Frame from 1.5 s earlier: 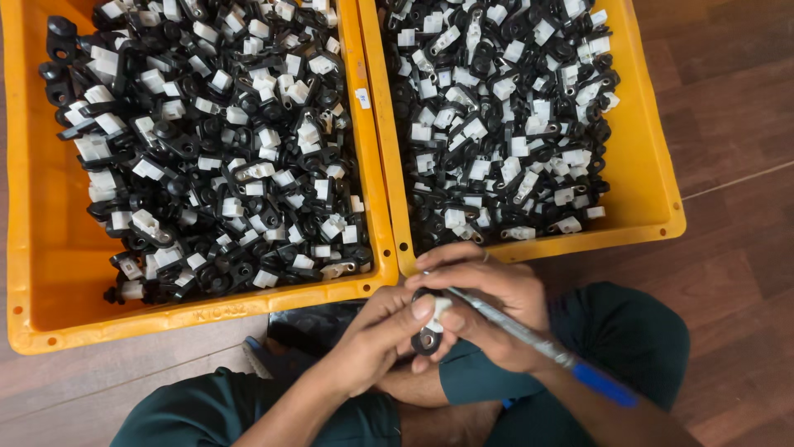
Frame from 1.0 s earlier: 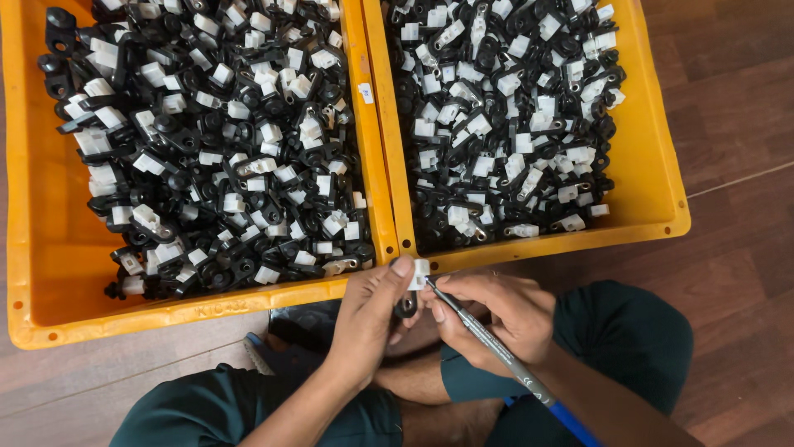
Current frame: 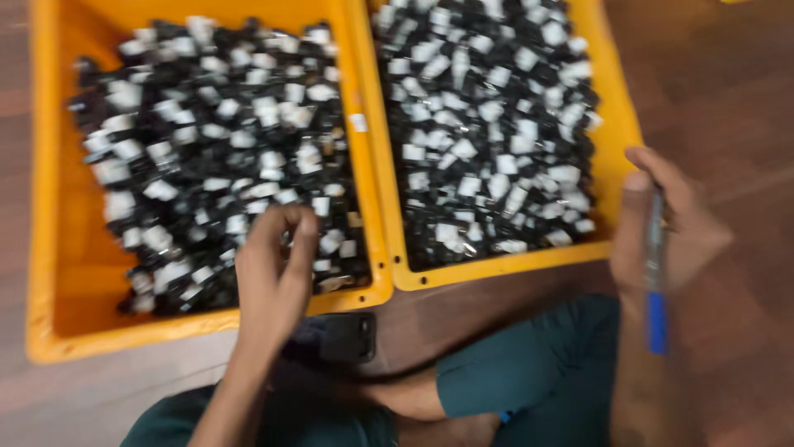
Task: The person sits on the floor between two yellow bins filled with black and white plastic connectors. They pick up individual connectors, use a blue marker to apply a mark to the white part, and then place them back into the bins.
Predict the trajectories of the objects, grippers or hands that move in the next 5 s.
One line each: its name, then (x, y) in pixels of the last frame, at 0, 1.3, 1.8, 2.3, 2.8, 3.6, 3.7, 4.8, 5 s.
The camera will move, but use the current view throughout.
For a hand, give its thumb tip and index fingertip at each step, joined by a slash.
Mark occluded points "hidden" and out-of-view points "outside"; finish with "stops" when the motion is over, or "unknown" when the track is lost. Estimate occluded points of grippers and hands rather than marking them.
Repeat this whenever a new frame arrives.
blue-capped marker: (655, 267) (620, 296) (616, 286) (490, 408) outside (493, 384) (487, 385) (506, 397) (502, 396)
handful of black and white connectors: hidden (235, 149) (161, 177) (293, 254) (323, 336) (402, 382) (405, 377) (384, 372) (383, 372)
black and white connector: hidden hidden hidden hidden (378, 369) (403, 328) (401, 322) (370, 326) (370, 326)
black and white connector: hidden hidden hidden hidden (310, 375) (399, 410) (404, 402) (380, 393) (380, 393)
left hand: (304, 227)/(305, 233) (258, 189)/(273, 147) (199, 172)/(144, 139) (226, 245)/(251, 222) (264, 326)/(289, 284) (415, 354)/(427, 327) (417, 352)/(423, 317) (376, 345)/(398, 307) (377, 347)/(399, 308)
right hand: (635, 169)/(643, 146) (573, 208)/(579, 188) (566, 205)/(571, 184) (409, 338)/(414, 313) (401, 399)/(397, 384) (420, 328)/(418, 305) (412, 332)/(414, 307) (398, 353)/(408, 333) (396, 353)/(407, 329)

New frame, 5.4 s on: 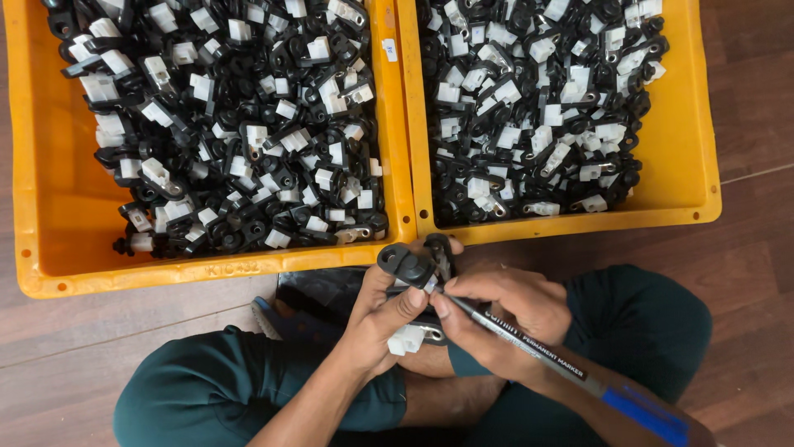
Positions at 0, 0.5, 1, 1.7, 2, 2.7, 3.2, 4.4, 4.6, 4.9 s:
blue-capped marker: (561, 364) (531, 337) (579, 305) (575, 342) (547, 345) (538, 331) (639, 302) (558, 323) (534, 329) (524, 324)
handful of black and white connectors: (421, 317) (422, 329) (424, 311) (421, 328) (420, 327) (431, 339) (422, 305) (427, 307) (430, 309) (432, 312)
black and white connector: (411, 268) (425, 272) (465, 281) (429, 273) (429, 273) (445, 281) hidden hidden hidden hidden
black and white connector: (413, 338) (413, 347) (413, 333) (404, 346) (402, 346) (417, 355) (409, 333) (465, 263) (443, 259) (434, 267)
left hand: (422, 290)/(442, 250) (420, 287)/(440, 270) (385, 257)/(446, 274) (413, 258)/(460, 296) (414, 259)/(449, 284) (430, 269)/(468, 293) (395, 248)/(435, 279) (425, 273)/(443, 262) (433, 278)/(446, 263) (438, 288)/(452, 277)
right hand: (442, 303)/(456, 282) (443, 302)/(445, 257) (489, 279)/(481, 236) (494, 275)/(497, 247) (459, 291)/(462, 269) (454, 292)/(455, 247) (599, 194)/(631, 163) (485, 260)/(480, 236) (456, 279)/(465, 245) (444, 289)/(458, 255)

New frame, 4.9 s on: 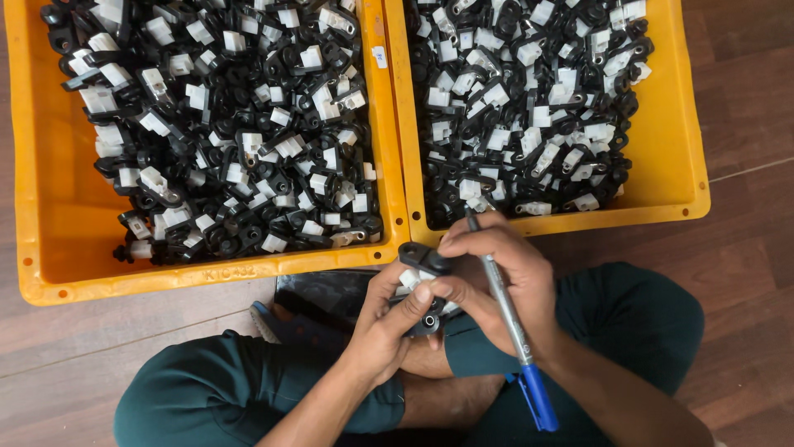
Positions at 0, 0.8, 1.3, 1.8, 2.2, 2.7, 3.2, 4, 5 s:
blue-capped marker: (510, 318) (535, 362) (527, 364) (529, 360) (548, 358) (543, 324) (527, 335) (517, 346) (576, 332)
black and white connector: (423, 264) (398, 267) (403, 268) (401, 269) (402, 272) (447, 267) (415, 273) (415, 271) hidden
left hand: (427, 285)/(442, 274) (401, 283)/(425, 254) (405, 286)/(431, 252) (409, 284)/(431, 252) (403, 292)/(428, 271) (394, 275)/(432, 288) (394, 261)/(427, 302) (402, 262)/(435, 282) (383, 252)/(422, 286)
right hand: (432, 285)/(445, 252) (442, 300)/(440, 276) (430, 298)/(443, 279) (428, 299)/(437, 278) (446, 291)/(453, 269) (448, 297)/(458, 237) (451, 261)/(447, 239) (435, 286)/(443, 264) (531, 235)/(534, 216)

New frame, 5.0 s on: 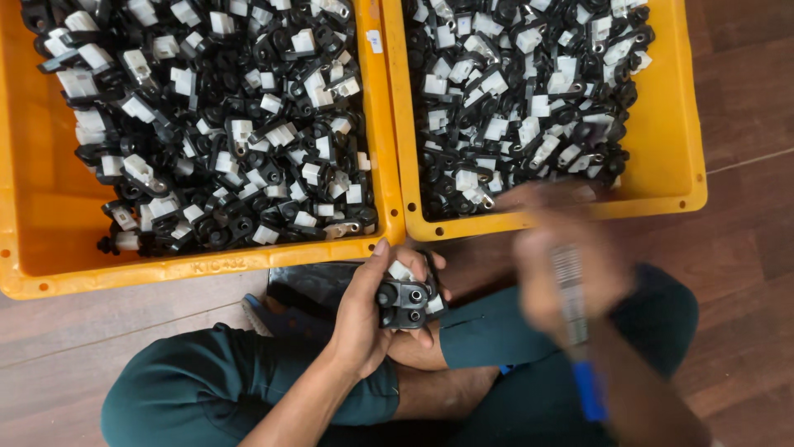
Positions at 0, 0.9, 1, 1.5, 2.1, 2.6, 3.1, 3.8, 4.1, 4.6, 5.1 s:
blue-capped marker: (577, 325) (532, 316) (520, 321) (543, 340) (522, 352) (519, 351) (516, 327) (514, 331) (507, 347) (530, 331) (611, 267)
handful of black and white connectors: (408, 299) (417, 308) (417, 308) (416, 296) (408, 299) (409, 300) (412, 304) (416, 313) (409, 310) (416, 314) (418, 308)
black and white connector: hidden (427, 266) (426, 265) (399, 253) (396, 256) (397, 257) (402, 257) (411, 273) (408, 269) (416, 278) (561, 172)
left hand: (378, 245)/(418, 279) (416, 272)/(435, 280) (419, 274)/(441, 277) (401, 268)/(428, 250) (404, 270)/(427, 248) (405, 274)/(425, 250) (399, 270)/(425, 263) (388, 252)/(425, 289) (386, 248)/(429, 270) (397, 255)/(436, 277) (387, 253)/(439, 279)
right hand: (531, 227)/(535, 207) (454, 264)/(454, 253) (443, 268)/(442, 257) (458, 270)/(454, 243) (423, 288)/(434, 268) (424, 291)/(433, 272) (438, 287)/(450, 253) (442, 266)/(433, 238) (430, 288)/(437, 263) (456, 260)/(460, 241) (551, 167)/(570, 138)

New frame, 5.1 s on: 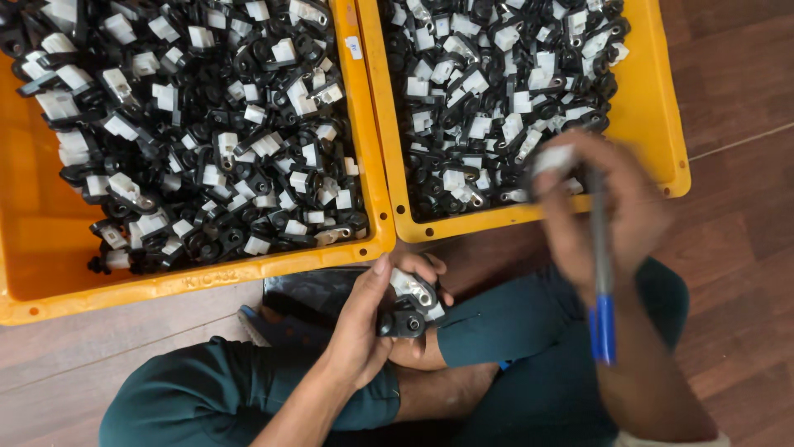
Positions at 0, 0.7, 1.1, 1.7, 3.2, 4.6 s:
blue-capped marker: (602, 261) (506, 319) (516, 304) (505, 319) (511, 349) (532, 318)
handful of black and white connectors: (411, 307) (417, 309) (428, 310) (417, 301) (400, 308) (412, 323)
black and white connector: (551, 165) (595, 173) stops
black and white connector: (413, 287) (424, 278) (451, 242) (433, 254) (387, 260) (424, 285)
left hand: (378, 253)/(432, 277) (373, 254)/(426, 231) (436, 286)/(454, 276) (425, 276)/(437, 261) (399, 276)/(415, 269) (371, 254)/(437, 274)
right hand: (539, 161)/(558, 131) (415, 307)/(417, 264) (441, 264)/(456, 240) (438, 265)/(455, 241) (416, 290)/(427, 268) (436, 295)/(434, 242)

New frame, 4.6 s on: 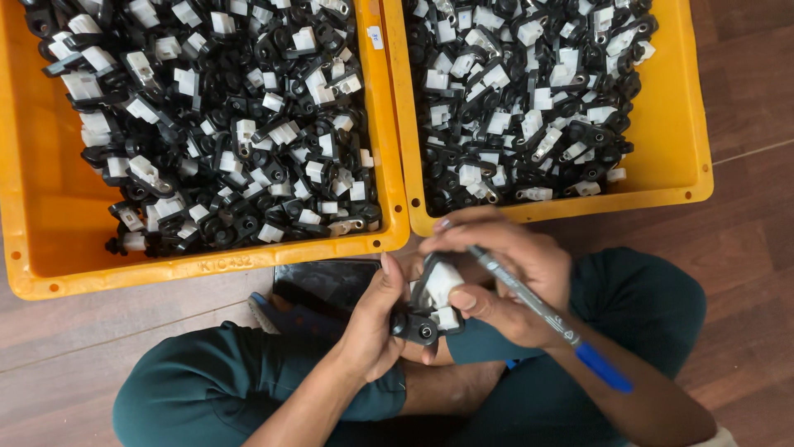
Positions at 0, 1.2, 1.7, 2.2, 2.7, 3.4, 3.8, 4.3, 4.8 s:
blue-capped marker: (547, 315) (590, 297) (676, 251) (606, 278) (522, 303) (527, 309) (539, 335) (522, 346) (525, 346)
handful of black and white connectors: (423, 319) (422, 318) (419, 297) (409, 296) (414, 308) (420, 308) (410, 299) stops
black and white connector: (437, 281) (418, 280) (608, 164) hidden hidden hidden hidden hidden hidden
black and white connector: hidden (434, 298) (424, 272) (419, 270) (422, 272) (429, 262) (390, 252) (395, 256) (395, 256)
left hand: (384, 249)/(448, 271) (398, 252)/(443, 290) (364, 255)/(428, 239) (352, 250)/(418, 222) (388, 261)/(420, 217) (442, 286)/(450, 283) (398, 268)/(420, 258) (406, 273)/(425, 267) (412, 273)/(428, 264)
right hand: (451, 291)/(449, 238) (517, 231)/(511, 203) (599, 142)/(618, 114) (510, 211)/(505, 188) (431, 286)/(428, 249) (432, 284)/(436, 245) (455, 277)/(446, 252) (423, 283)/(433, 264) (424, 282)/(434, 267)

